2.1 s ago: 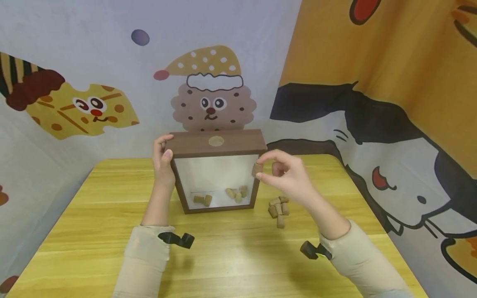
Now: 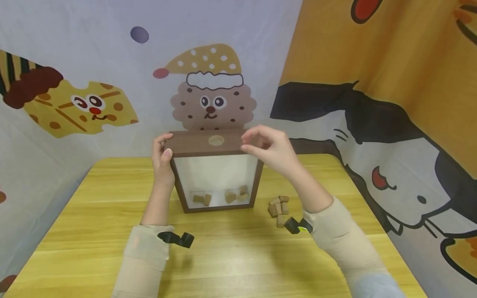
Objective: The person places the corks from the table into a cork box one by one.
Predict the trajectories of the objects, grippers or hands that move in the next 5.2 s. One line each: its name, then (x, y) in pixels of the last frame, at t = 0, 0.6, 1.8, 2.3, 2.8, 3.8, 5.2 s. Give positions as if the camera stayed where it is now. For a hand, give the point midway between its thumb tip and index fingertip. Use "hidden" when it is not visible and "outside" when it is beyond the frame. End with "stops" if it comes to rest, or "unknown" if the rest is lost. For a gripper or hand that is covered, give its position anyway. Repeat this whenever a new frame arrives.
tan cork: (285, 208) (285, 208) (285, 208) (285, 207) (285, 208) (271, 175) (214, 136)
right hand: (244, 143) (271, 177) (287, 206) (286, 207) (287, 209) (274, 178) (217, 135)

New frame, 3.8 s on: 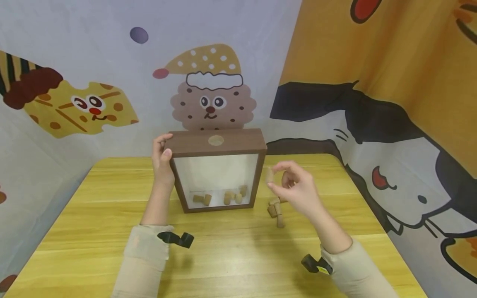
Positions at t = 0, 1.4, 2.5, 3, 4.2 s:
tan cork: (270, 175) (214, 137) (214, 202) stops
right hand: (273, 179) (217, 135) (275, 175) (281, 200) (281, 222)

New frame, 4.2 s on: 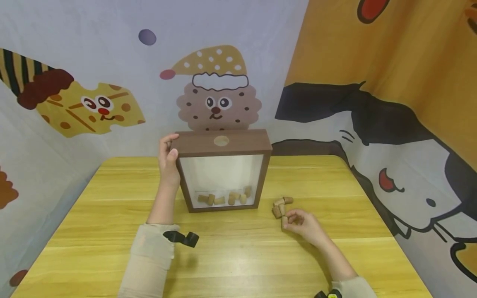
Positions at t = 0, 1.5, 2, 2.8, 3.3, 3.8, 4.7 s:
tan cork: (285, 222) (257, 158) (231, 135) (217, 197) stops
right hand: (286, 223) (258, 159) (232, 135) (228, 132) (261, 157) (278, 188) (283, 210)

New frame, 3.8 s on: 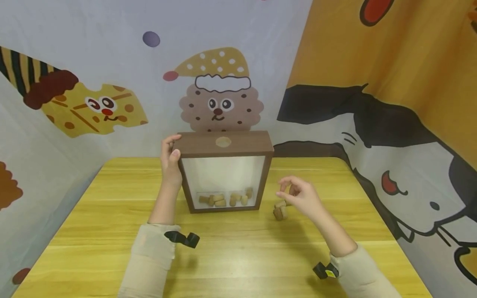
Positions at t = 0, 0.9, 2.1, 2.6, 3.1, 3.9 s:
pale cork: (284, 212) (284, 212) (287, 207) (283, 197) (267, 173) (233, 135)
right hand: (280, 190) (285, 212) (289, 208) (286, 198) (271, 177) (236, 138)

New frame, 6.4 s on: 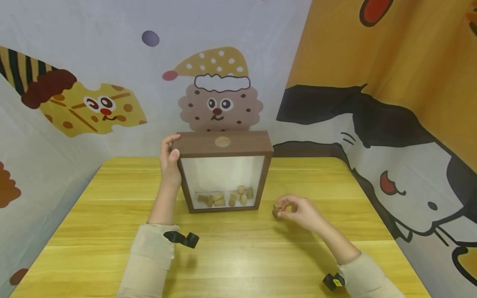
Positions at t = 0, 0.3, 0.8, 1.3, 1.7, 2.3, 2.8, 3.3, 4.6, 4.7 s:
brown cork: (277, 214) (277, 214) (277, 213) (278, 210) (277, 204) (265, 184) (250, 156) (234, 137) hidden hidden
right hand: (279, 209) (279, 213) (278, 214) (278, 212) (278, 206) (267, 186) (250, 157) (234, 139) (237, 142) (246, 147)

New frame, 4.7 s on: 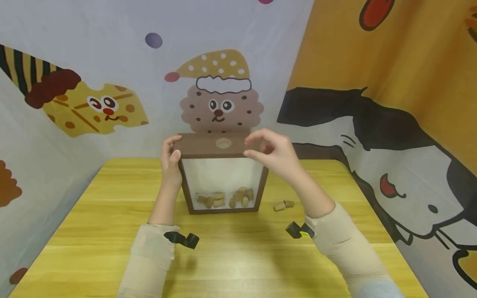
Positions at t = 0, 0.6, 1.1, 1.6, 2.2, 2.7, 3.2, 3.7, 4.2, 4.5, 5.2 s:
brown cork: (289, 204) (289, 204) (289, 204) (288, 203) (288, 203) (291, 200) (291, 189) (286, 180) (269, 159) (252, 143) (229, 129)
right hand: (247, 148) (274, 179) (287, 195) (291, 202) (287, 204) (291, 200) (291, 191) (286, 183) (271, 162) (254, 146) (229, 130)

